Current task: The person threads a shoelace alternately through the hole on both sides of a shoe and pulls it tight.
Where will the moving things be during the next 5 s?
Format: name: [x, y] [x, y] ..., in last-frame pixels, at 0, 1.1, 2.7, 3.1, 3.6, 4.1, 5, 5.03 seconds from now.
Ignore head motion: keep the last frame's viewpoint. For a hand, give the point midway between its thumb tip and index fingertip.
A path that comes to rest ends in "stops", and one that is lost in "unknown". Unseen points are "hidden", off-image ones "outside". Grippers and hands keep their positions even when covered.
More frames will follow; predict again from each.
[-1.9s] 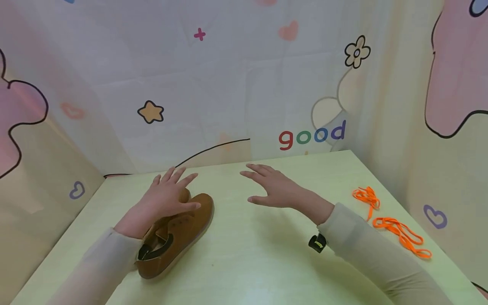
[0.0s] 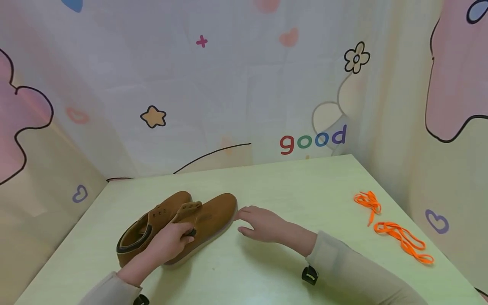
brown shoe: [202, 225] [246, 209] [271, 204] stops
orange shoelace: [368, 203] [368, 203] [357, 203] [345, 200] [325, 209] [318, 213] [307, 218] [308, 219]
left hand: [195, 233] [238, 215] [268, 199] [273, 196] [273, 196] [273, 197] stops
right hand: [240, 221] [284, 214] [360, 208] [333, 180] [302, 192] [287, 206] [281, 199] [281, 199]

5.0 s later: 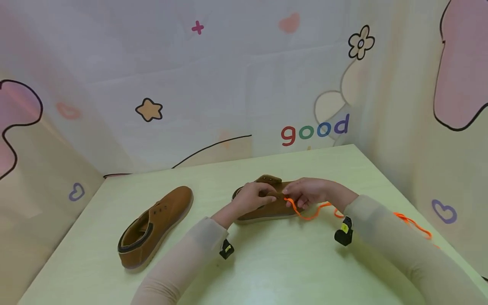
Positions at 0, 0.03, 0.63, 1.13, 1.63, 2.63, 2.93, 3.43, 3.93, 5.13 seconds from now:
orange shoelace: [313, 213] [313, 213] [301, 197] [294, 194] [305, 207] [301, 213] [301, 213] [300, 213] [301, 217] [289, 201]
left hand: [277, 194] [277, 194] [276, 193] [275, 190] [265, 173] [266, 174] [266, 175] [267, 178] [267, 179] [270, 183]
right hand: [284, 193] [284, 192] [314, 123] [345, 96] [297, 160] [282, 182] [278, 178] [277, 177] [278, 181] [327, 118]

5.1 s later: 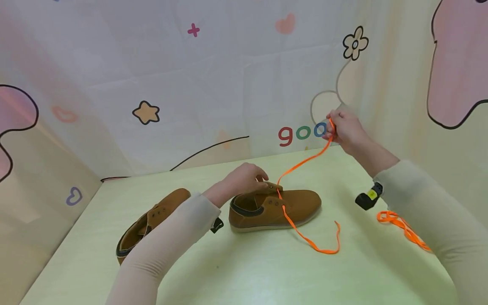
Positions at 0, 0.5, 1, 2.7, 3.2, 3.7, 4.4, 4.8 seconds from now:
orange shoelace: [287, 201] [297, 218] [296, 219] [288, 219] [288, 219] [291, 219] [288, 199] [285, 199]
left hand: [268, 184] [269, 199] [269, 200] [269, 202] [263, 185] [267, 185] [263, 183] [263, 183]
right hand: [323, 119] [294, 204] [281, 205] [234, 156] [323, 211] [330, 208] [279, 175] [273, 179]

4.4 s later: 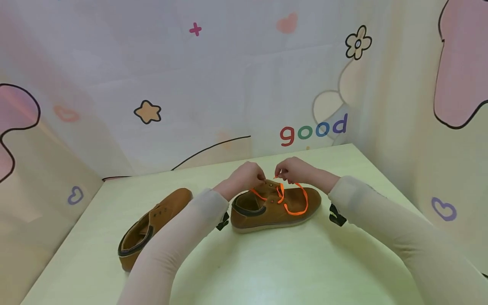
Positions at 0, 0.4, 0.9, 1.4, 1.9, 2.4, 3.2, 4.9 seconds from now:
orange shoelace: [290, 199] [287, 199] [285, 200] [284, 196] [280, 186] [281, 188] [283, 201] hidden
left hand: [265, 183] [264, 183] [263, 183] [261, 183] [263, 183] [269, 185] [271, 199] [246, 188]
right hand: [280, 175] [274, 179] [272, 185] [269, 170] [282, 137] [280, 149] [275, 195] unknown

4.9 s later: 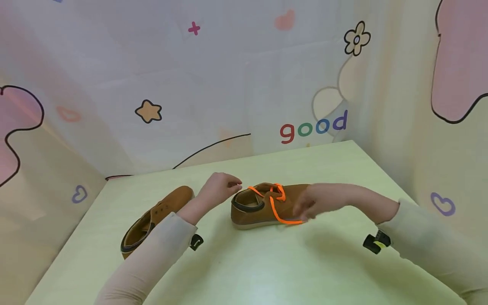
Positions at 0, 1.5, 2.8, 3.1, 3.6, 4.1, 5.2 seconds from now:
left hand: [246, 186] [255, 184] [264, 181] [264, 182] [263, 184] [262, 183] [257, 184]

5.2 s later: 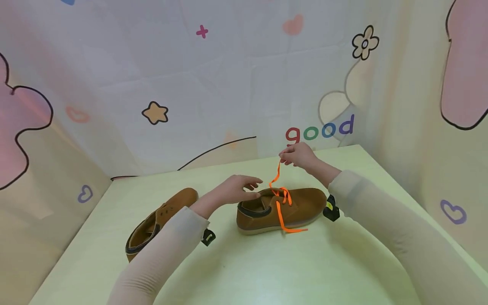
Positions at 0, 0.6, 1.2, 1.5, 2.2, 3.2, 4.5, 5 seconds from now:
brown shoe: [280, 211] [281, 210] [287, 208] [299, 202] [331, 183] [335, 178] stops
brown shoe: [160, 221] [160, 221] [160, 221] [160, 221] [160, 221] [160, 221] [160, 226] [174, 226]
orange shoelace: [281, 197] [282, 198] [337, 168] stops
left hand: [262, 187] [250, 203] [263, 208] [279, 206] [315, 189] [260, 176] [153, 229] [166, 230]
right hand: [280, 156] [286, 166] [310, 190] [314, 216] [332, 235] [319, 246] [312, 250] [314, 251]

